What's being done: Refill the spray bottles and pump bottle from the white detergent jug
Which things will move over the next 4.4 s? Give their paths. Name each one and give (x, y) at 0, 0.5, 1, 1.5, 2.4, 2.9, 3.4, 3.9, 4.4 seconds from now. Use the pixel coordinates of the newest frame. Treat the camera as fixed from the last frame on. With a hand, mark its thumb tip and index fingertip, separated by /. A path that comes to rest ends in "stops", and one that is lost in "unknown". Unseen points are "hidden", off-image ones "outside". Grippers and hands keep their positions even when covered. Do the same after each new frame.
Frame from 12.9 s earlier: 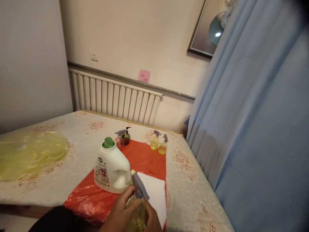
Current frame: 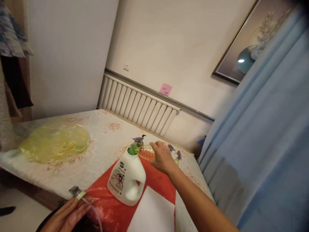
ribbed yellow spray bottle: (148, 153) (154, 189) (159, 209) (157, 212) (156, 230) (158, 228) stops
gray spray head with pale green trigger and collar: hidden (104, 161) (133, 159) (150, 179) (159, 183) (162, 180) (163, 179) (165, 183) (160, 186)
right hand: (154, 159)/(149, 146) (149, 203)/(154, 178) outside/(160, 192) outside/(156, 198) outside/(151, 205) outside/(154, 205) stops

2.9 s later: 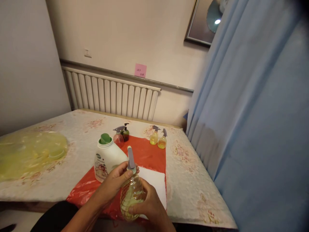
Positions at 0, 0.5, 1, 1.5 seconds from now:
left hand: (134, 169)/(136, 167) (132, 168)/(134, 162) (132, 167)/(136, 160) (134, 170)/(137, 160)

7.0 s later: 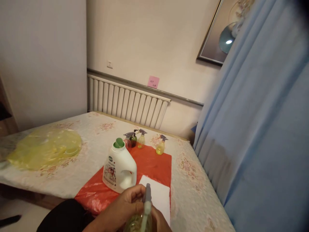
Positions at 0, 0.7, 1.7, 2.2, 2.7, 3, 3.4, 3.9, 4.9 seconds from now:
gray trigger spray head: (148, 199) (150, 197) (148, 196) (148, 195) (150, 189) (146, 183) (139, 170) (137, 175) (132, 185)
left hand: (151, 206)/(150, 201) (147, 215)/(146, 202) (147, 212)/(150, 205) (148, 217)/(152, 207) (151, 212)/(150, 202) (149, 202)/(149, 196) (142, 182)/(145, 183) unknown

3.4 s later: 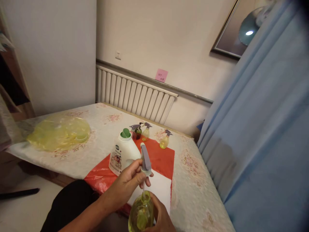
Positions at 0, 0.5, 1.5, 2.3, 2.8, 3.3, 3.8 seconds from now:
yellow spray bottle: (141, 215) (141, 215) (141, 211) (149, 151) (140, 135) (138, 133) (138, 132)
gray trigger spray head: (146, 159) (143, 163) (138, 172) (80, 173) (83, 172) (86, 171) (86, 172)
right hand: outside/(143, 192) outside/(142, 193) outside/(139, 193) (148, 160)/(149, 141) (144, 142)/(140, 128) (144, 139)/(138, 127) (145, 138)/(138, 126)

